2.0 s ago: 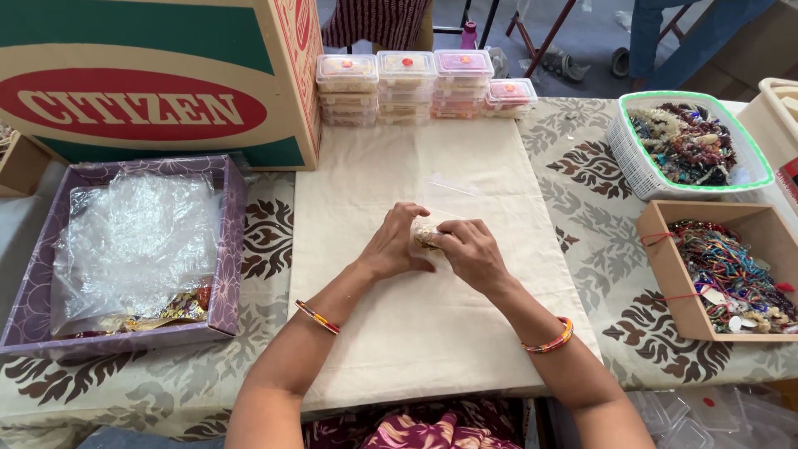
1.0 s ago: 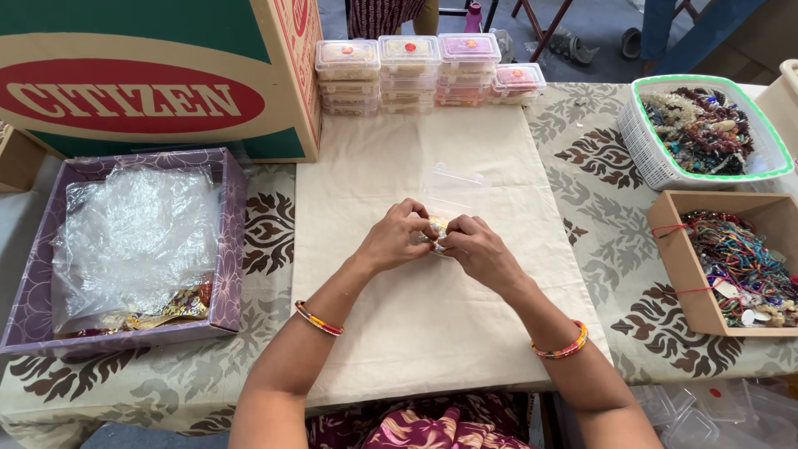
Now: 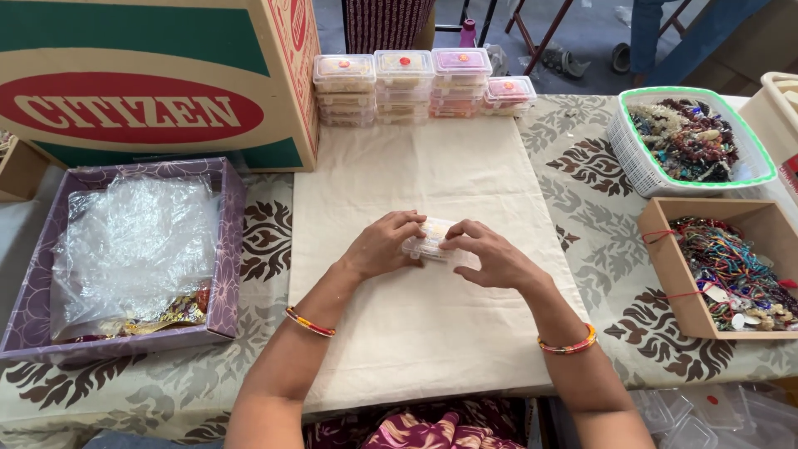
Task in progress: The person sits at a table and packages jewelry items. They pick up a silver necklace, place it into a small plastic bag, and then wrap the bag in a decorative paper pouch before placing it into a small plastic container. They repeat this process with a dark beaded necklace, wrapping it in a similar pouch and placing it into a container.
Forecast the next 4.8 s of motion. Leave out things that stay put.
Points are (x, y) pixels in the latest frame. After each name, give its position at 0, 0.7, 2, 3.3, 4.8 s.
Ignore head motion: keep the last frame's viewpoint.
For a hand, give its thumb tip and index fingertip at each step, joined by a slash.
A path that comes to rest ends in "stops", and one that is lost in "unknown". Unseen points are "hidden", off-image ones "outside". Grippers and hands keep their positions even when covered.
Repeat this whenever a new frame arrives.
small clear plastic container with lid: (433, 238) (435, 233) (434, 231) (436, 231) (448, 182)
pale bead necklace in plastic wrap: (433, 239) (434, 233) (435, 231) (434, 231) (454, 192)
left hand: (422, 265)/(420, 235) (426, 249)/(419, 214) (420, 244)/(421, 208) (419, 236)/(425, 219) (444, 198)/(448, 179)
right hand: (459, 274)/(441, 251) (450, 247)/(449, 227) (453, 246)/(468, 196) (452, 240)/(451, 224) (461, 207)/(459, 172)

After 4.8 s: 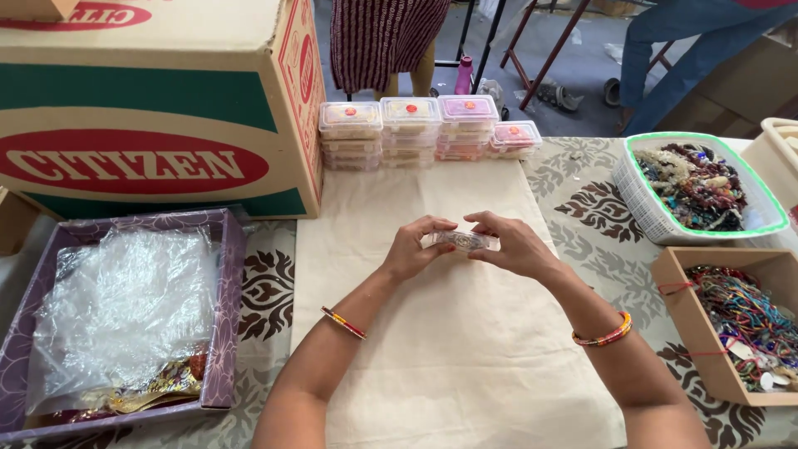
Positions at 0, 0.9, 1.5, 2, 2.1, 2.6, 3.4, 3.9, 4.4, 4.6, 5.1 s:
small clear plastic container with lid: (461, 241) (453, 243) (462, 236) (514, 126) (524, 119) (511, 115) (539, 146) stops
dark red-brown beaded necklace: hidden hidden hidden hidden hidden hidden hidden hidden hidden (723, 214) (773, 182)
left hand: (453, 247)/(456, 228) (453, 248)/(449, 231) (454, 243)/(452, 233) (466, 247)/(455, 202) (469, 248)/(460, 205) (470, 250)/(462, 213) (470, 243)/(460, 217) (419, 213)/(409, 183) (218, 331)/(182, 309) (222, 328)/(186, 307) (218, 320)/(180, 302)
right hand: (470, 257)/(468, 220) (464, 254)/(461, 219) (467, 252)/(463, 226) (531, 143)/(537, 131) (541, 139)/(547, 123) (525, 128)/(528, 117) (474, 129)/(480, 98) (498, 207)/(504, 191) (683, 205)/(711, 189) (709, 217)/(726, 210) outside

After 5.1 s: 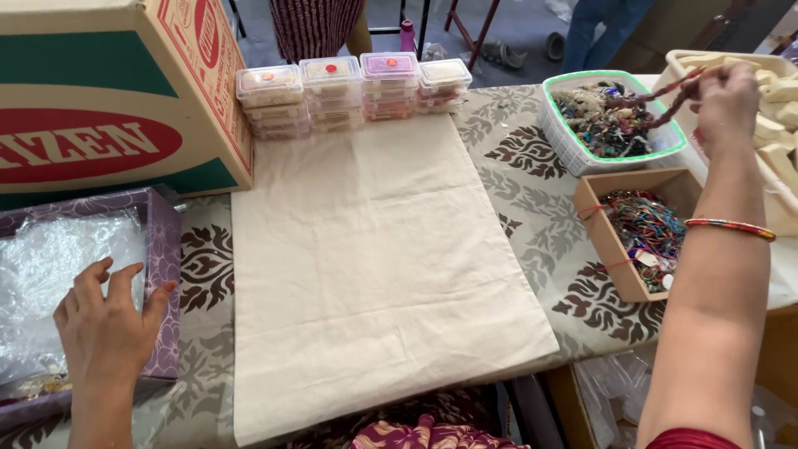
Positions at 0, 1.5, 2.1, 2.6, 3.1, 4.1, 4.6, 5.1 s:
dark red-brown beaded necklace: (667, 106) (403, 225) (376, 200) (338, 194) (370, 197) (350, 187) (342, 173) (325, 155)
left hand: (172, 288)/(132, 276) (391, 175)/(388, 178) (347, 179)/(333, 173) (316, 132)/(337, 120) (350, 146)/(370, 164) (349, 146)/(355, 185) (316, 124)/(348, 149) (329, 153)/(321, 143)
right hand: (703, 72)/(701, 78) (424, 133)/(425, 110) (431, 122)/(442, 117) (362, 222)/(354, 211) (377, 139)/(376, 140) (352, 180)/(370, 163) (370, 161)/(354, 157) (341, 192)/(346, 171)

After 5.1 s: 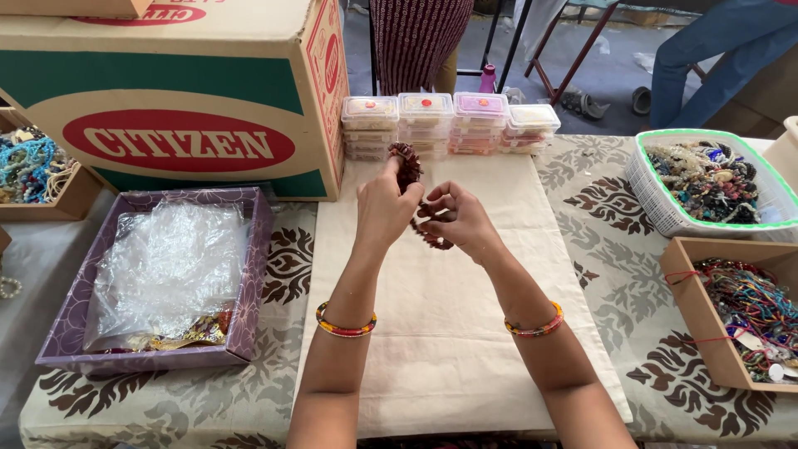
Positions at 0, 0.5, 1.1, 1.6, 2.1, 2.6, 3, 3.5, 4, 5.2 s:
dark red-brown beaded necklace: (411, 185) (439, 220) (428, 187) (397, 162) (439, 209) (421, 203) (410, 217) (409, 237) (426, 247) (421, 252)
left hand: (417, 184)/(410, 173) (453, 234)/(450, 225) (425, 179)/(433, 169) (412, 174)/(407, 159) (430, 218)/(432, 199) (415, 185)/(424, 192) (401, 206)/(408, 205) (410, 233)/(410, 231) (414, 245)/(411, 235) (222, 245)/(191, 216)
right hand: (421, 223)/(428, 202) (452, 215)/(455, 207) (459, 183)/(451, 170) (426, 220)/(427, 208) (431, 232)/(433, 185) (444, 208)/(443, 213) (428, 237)/(436, 226) (417, 256)/(415, 257) (425, 262)/(424, 230) (425, 255)/(419, 237)

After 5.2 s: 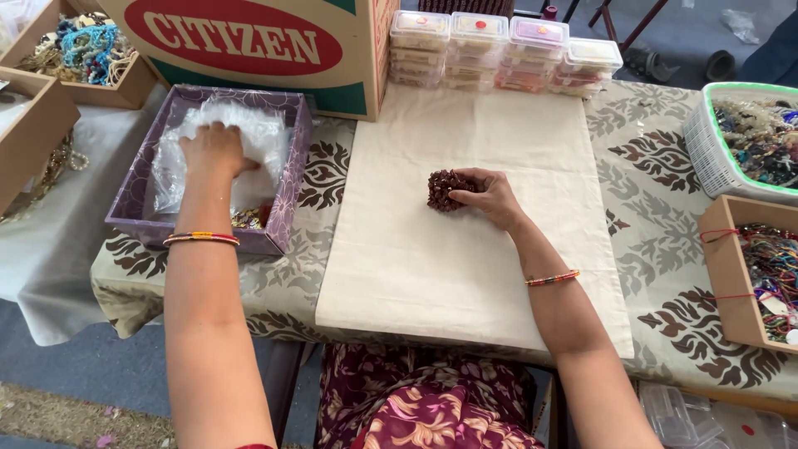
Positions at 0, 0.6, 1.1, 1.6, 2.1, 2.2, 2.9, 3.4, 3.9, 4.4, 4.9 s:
dark red-brown beaded necklace: (449, 190) (451, 191) (453, 188) (488, 159) (483, 163) (485, 159) (457, 180) (464, 185) (453, 177) (459, 184) (461, 162)
small clear plastic bag: hidden (239, 123) (451, 139) (433, 129) (425, 143) (425, 143) (429, 129) (423, 138) (418, 138) (453, 152) (452, 151)
left hand: (257, 154)/(230, 121) (249, 136)/(223, 114) (426, 169)/(434, 162) (441, 176)/(432, 174) (433, 176)/(437, 176) (434, 180)/(439, 174) (435, 186)/(453, 148) (442, 192)/(468, 156) (434, 187)/(458, 156) (434, 194)/(475, 177) (446, 196)/(473, 177)
right hand: (453, 193)/(450, 174) (455, 194)/(452, 173) (454, 191)/(452, 171) (488, 161)/(497, 144) (481, 165)/(490, 149) (483, 164)/(495, 145) (451, 182)/(461, 164) (458, 174)/(467, 169) (448, 185)/(461, 175) (435, 229)/(455, 185) (442, 202)/(446, 176)

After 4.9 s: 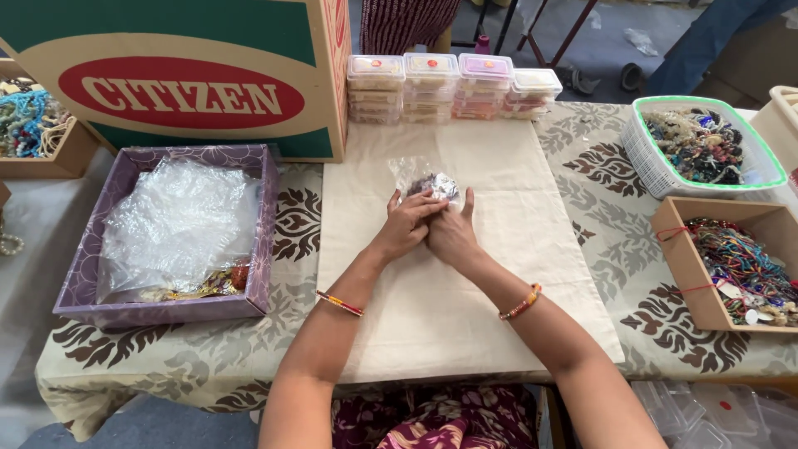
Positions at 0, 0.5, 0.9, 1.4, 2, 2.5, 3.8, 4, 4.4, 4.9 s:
dark red-brown beaded necklace: (433, 191) (438, 197) (426, 200) (418, 209) (419, 208) (428, 220) (435, 225) (437, 225) (443, 220) (441, 236)
small clear plastic bag: (423, 181) (436, 182) (430, 174) (429, 201) (427, 193) (443, 207) (444, 211) (446, 211) (450, 211) (447, 220)
left hand: (423, 225)/(447, 204) (419, 198)/(409, 170) (400, 192)/(414, 181) (408, 197)/(419, 192) (407, 186)/(419, 191) (416, 194)/(428, 200) (424, 205)/(433, 203) (422, 210)/(436, 202) (424, 210)/(427, 207) (434, 226)/(439, 208)
right hand: (419, 231)/(419, 205) (469, 161)/(452, 167) (449, 205)/(448, 183) (441, 222)/(441, 209) (450, 221)/(445, 207) (447, 234)/(441, 213) (466, 211)/(466, 207) (466, 213)/(466, 208) (471, 210)/(470, 205) (466, 224)/(465, 211)

